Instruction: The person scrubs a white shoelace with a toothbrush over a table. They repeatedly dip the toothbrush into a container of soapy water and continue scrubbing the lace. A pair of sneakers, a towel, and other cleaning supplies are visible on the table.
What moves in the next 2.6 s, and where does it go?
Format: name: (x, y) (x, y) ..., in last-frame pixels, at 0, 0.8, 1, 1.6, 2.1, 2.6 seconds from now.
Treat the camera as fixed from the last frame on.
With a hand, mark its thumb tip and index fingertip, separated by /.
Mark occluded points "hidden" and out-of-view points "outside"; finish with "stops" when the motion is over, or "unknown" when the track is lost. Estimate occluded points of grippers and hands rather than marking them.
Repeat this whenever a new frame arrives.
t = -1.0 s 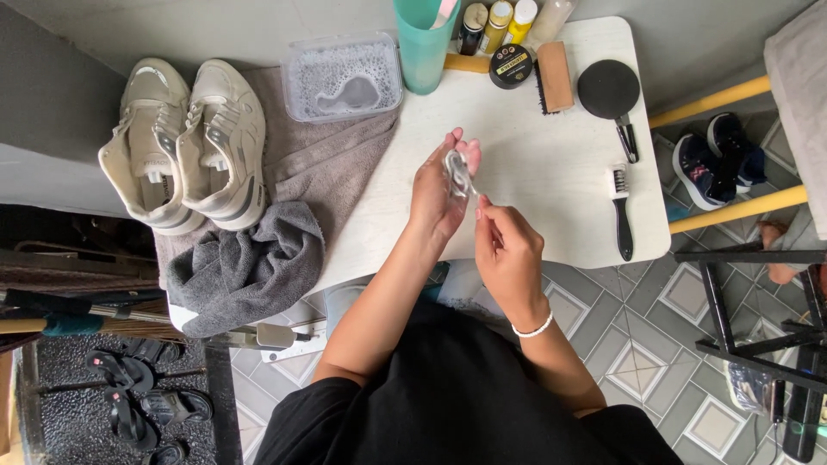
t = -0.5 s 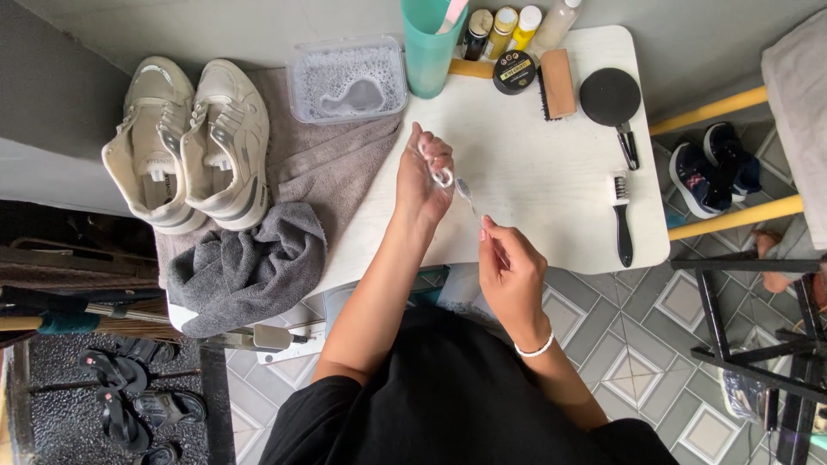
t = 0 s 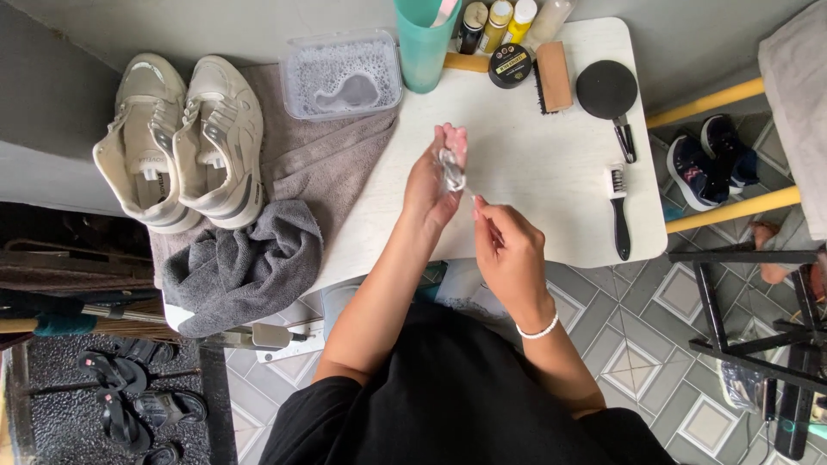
clear toothbrush: (474, 196) (470, 200) (484, 211) (478, 197) (487, 195) (476, 207)
left hand: (441, 134)/(451, 126) (449, 132)/(465, 153) (415, 109)/(431, 142) (453, 126)/(468, 125) (458, 127)/(470, 128) (447, 120)/(460, 124)
right hand: (480, 210)/(475, 214) (477, 211)/(473, 216) (496, 227)/(491, 229) (485, 209)/(481, 211) (496, 211)/(491, 209) (484, 226)/(482, 219)

